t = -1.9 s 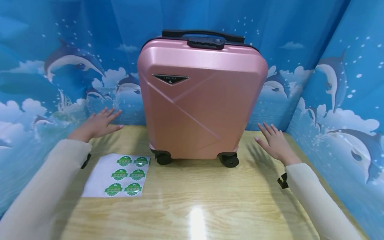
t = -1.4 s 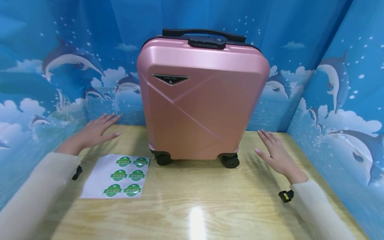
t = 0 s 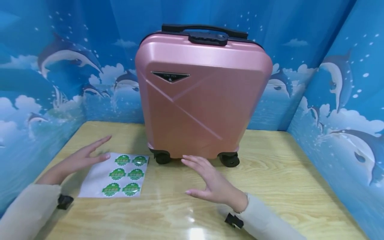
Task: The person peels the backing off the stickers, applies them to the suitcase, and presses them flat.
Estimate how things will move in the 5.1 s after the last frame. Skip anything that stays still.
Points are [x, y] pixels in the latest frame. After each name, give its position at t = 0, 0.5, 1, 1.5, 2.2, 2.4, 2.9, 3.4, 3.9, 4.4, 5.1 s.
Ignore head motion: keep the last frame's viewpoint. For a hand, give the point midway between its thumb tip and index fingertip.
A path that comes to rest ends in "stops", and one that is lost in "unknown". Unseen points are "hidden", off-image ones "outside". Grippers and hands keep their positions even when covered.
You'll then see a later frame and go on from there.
white sticker backing sheet: [115, 175] [115, 175] [115, 175] [115, 175] [118, 177] [121, 178] [134, 186] [153, 194] [172, 197] [187, 198] [196, 198]
round green sticker: [122, 160] [122, 160] [122, 160] [122, 160] [126, 161] [129, 163] [141, 169] [158, 176] [174, 178] [187, 179] [195, 179]
left hand: [109, 145] [111, 151] [112, 156] [110, 161] [112, 166] [115, 167] [124, 174] [140, 181] [157, 184] [171, 184] [180, 183]
right hand: [183, 176] [152, 174] [142, 172] [136, 170] [137, 173] [141, 175] [155, 181] [173, 189] [191, 190] [205, 192] [213, 191]

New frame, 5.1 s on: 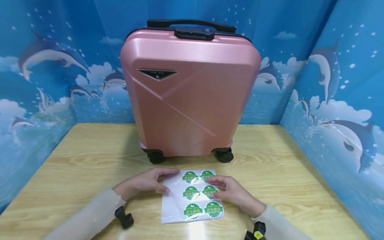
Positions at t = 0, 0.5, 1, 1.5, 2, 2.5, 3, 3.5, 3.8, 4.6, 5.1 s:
white sticker backing sheet: [191, 195] [192, 196] [192, 195] [192, 194] [194, 196] [196, 196] [196, 197] [196, 193] [196, 193] [199, 189] [200, 189]
left hand: [174, 181] [175, 181] [174, 174] [172, 170] [174, 172] [180, 176] [180, 178] [180, 174] [180, 174] [182, 174] [183, 173]
right hand: [208, 188] [208, 187] [205, 185] [194, 178] [189, 179] [188, 180] [189, 180] [191, 177] [191, 177] [188, 179] [188, 179]

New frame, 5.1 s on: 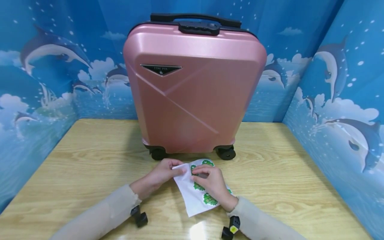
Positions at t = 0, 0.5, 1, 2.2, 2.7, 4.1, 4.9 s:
white sticker backing sheet: [202, 186] [200, 187] [197, 190] [191, 190] [191, 191] [187, 188] [190, 200]
left hand: [185, 170] [184, 170] [183, 169] [180, 169] [180, 170] [178, 164] [184, 160]
right hand: [190, 176] [191, 176] [194, 175] [201, 173] [207, 172] [210, 171] [205, 164]

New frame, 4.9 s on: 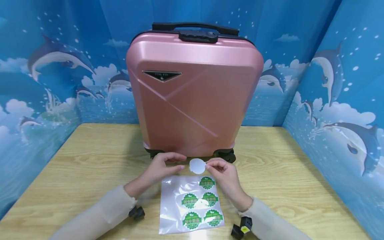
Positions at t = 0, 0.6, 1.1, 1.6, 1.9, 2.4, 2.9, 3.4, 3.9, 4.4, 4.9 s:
round green sticker: [197, 166] [197, 162] [196, 162] [197, 161] [199, 157] [197, 158] [195, 153] [197, 147] [197, 140] [198, 132] [202, 119]
left hand: [184, 163] [193, 163] [195, 159] [197, 161] [196, 161] [190, 158] [186, 153] [188, 147] [188, 139] [188, 133] [191, 120]
right hand: [205, 167] [204, 163] [200, 165] [198, 166] [197, 166] [200, 166] [206, 160] [207, 149] [206, 141] [206, 133] [212, 120]

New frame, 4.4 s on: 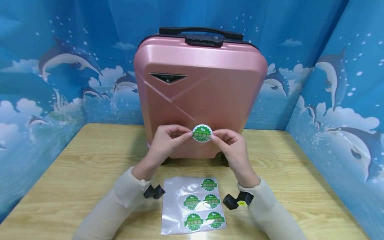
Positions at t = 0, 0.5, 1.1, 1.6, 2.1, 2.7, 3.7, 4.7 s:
round green sticker: [202, 133] [206, 120] [212, 105] [217, 93] [218, 87] stops
left hand: [192, 134] [196, 122] [202, 106] [206, 95] [207, 89] stops
right hand: [210, 135] [216, 122] [222, 105] [228, 93] [229, 87] stops

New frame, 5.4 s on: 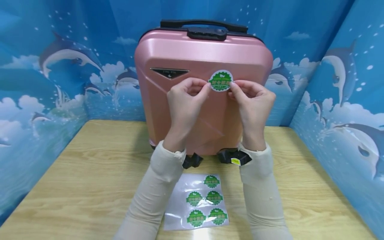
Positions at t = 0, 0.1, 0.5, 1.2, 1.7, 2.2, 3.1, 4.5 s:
left hand: [209, 84] [209, 83] [210, 80] [216, 78] [222, 76] [229, 74] [232, 80] [195, 111]
right hand: [232, 81] [232, 81] [231, 82] [233, 81] [234, 80] [234, 82] [237, 93] [217, 146]

